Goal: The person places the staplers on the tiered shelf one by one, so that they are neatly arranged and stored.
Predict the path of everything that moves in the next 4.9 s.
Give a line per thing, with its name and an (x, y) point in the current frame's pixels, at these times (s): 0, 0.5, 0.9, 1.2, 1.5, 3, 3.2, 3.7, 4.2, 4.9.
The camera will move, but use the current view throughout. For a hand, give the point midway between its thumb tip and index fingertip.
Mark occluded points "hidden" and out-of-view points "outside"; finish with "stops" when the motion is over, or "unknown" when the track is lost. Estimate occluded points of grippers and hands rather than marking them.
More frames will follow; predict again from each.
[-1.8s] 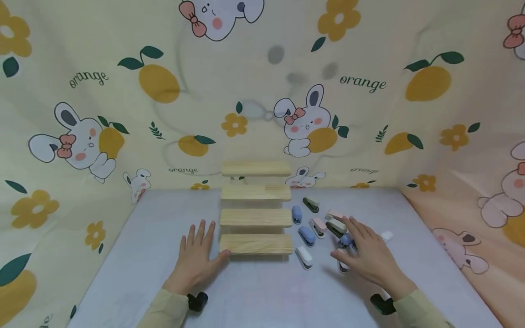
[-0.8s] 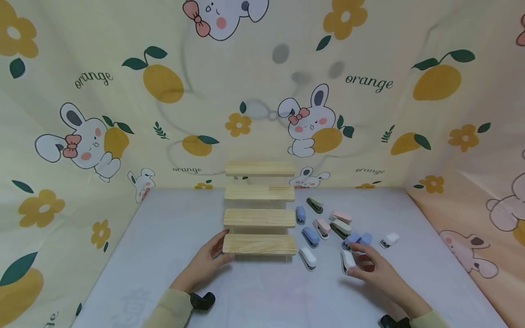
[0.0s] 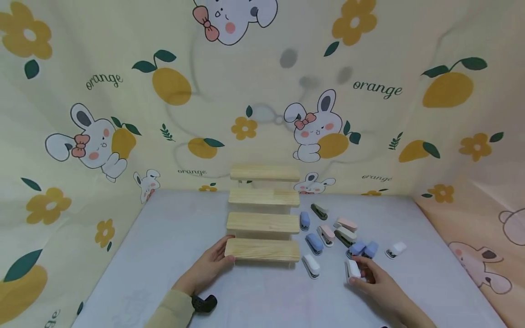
white mini stapler: (353, 271) (352, 270) (350, 271) (345, 264) (337, 250) (258, 175) (253, 169) (242, 165) stops
right hand: (354, 265) (353, 264) (352, 265) (348, 259) (339, 247) (262, 175) (255, 170) (244, 164) (244, 165) (271, 183)

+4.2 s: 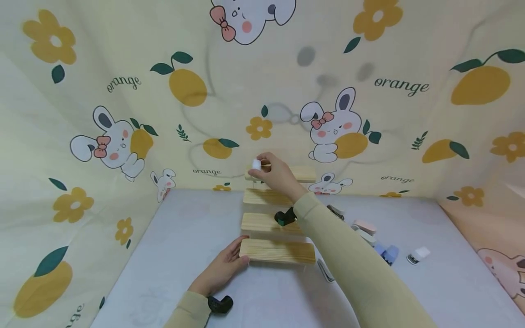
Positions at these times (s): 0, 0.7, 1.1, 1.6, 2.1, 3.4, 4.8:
white mini stapler: (326, 271) (326, 271) (326, 271) (326, 271) (328, 268) (331, 268) (314, 198)
right hand: (259, 166) (287, 184) (313, 221) (328, 253) (329, 265) (333, 263) (318, 195)

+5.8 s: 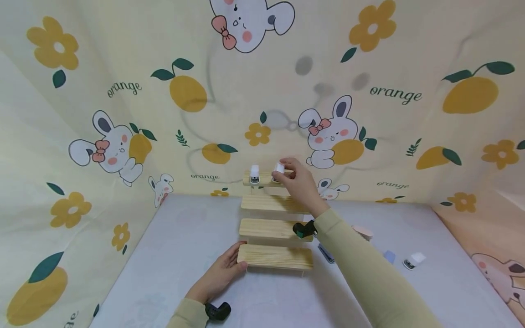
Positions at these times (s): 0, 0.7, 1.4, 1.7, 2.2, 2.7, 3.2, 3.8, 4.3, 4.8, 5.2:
right hand: (282, 168) (281, 169) (286, 166) (302, 175) (325, 216) (329, 240) (328, 246) (326, 250) (330, 253) (327, 252) (327, 256)

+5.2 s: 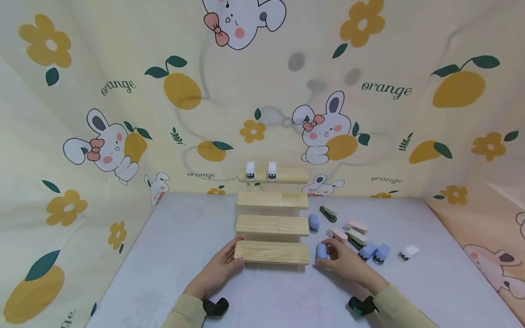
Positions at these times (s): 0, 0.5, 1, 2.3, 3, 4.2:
blue mini stapler: (322, 251) (330, 244) (332, 221) (304, 172) stops
right hand: (323, 251) (332, 244) (334, 220) (307, 171) (306, 170) (317, 208)

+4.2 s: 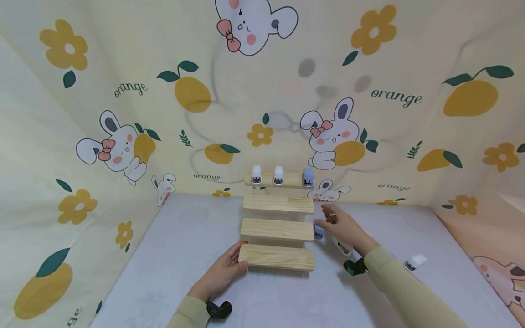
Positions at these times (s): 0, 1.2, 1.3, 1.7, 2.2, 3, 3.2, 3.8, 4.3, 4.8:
blue mini stapler: (318, 231) (318, 227) (319, 226) (325, 222) (331, 216) (306, 208) (294, 205) (264, 198) (256, 197) (256, 196)
right hand: (323, 213) (319, 224) (319, 223) (326, 220) (333, 213) (309, 206) (296, 205) (268, 199) (259, 198) (263, 198)

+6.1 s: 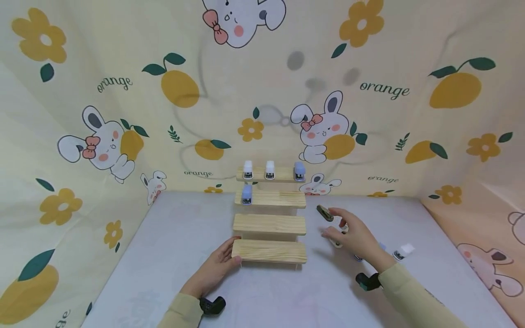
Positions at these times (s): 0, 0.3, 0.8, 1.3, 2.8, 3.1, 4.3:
pink mini stapler: (334, 238) (334, 238) (334, 236) (336, 239) (332, 230) (334, 219) (273, 194)
right hand: (330, 221) (331, 228) (332, 236) (341, 238) (332, 229) (335, 217) (275, 195)

